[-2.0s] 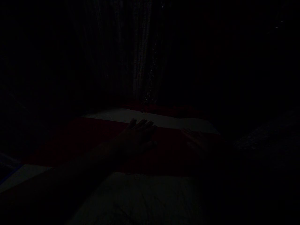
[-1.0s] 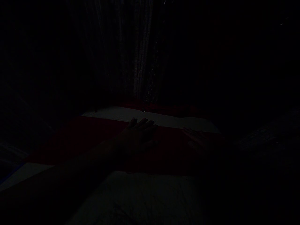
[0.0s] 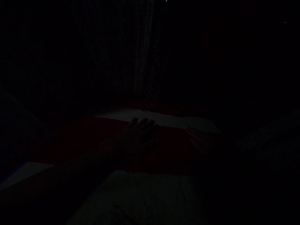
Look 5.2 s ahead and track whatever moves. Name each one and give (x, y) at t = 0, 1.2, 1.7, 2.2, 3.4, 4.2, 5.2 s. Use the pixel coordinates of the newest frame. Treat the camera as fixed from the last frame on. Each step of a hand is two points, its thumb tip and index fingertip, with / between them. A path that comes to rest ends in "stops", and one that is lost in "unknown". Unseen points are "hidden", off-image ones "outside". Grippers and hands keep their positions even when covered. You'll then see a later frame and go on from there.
right hand: (194, 143)/(183, 136) (195, 145)/(185, 138) (195, 145)/(187, 139) (190, 138)/(186, 125) (189, 142)/(181, 132) stops

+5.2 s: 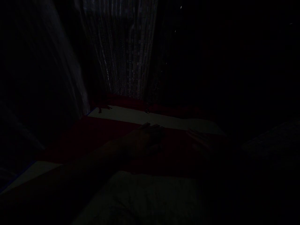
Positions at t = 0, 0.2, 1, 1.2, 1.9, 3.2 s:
right hand: (193, 146)/(184, 136) (194, 145)/(186, 134) (190, 145)/(187, 134) (190, 145)/(187, 135) (192, 145)/(186, 133) (189, 144)/(185, 130)

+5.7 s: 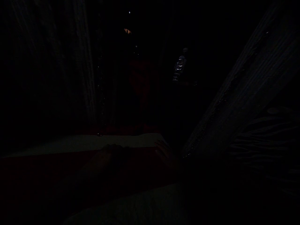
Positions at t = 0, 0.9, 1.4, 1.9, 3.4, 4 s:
left hand: (125, 155)/(129, 152) (134, 175)/(138, 157) (123, 169)/(128, 152) (116, 175)/(120, 156) (120, 187)/(122, 159) (111, 174)/(115, 152)
right hand: (154, 152)/(154, 143) (151, 163)/(148, 151) (146, 162)/(144, 150) (137, 168)/(135, 156) unknown

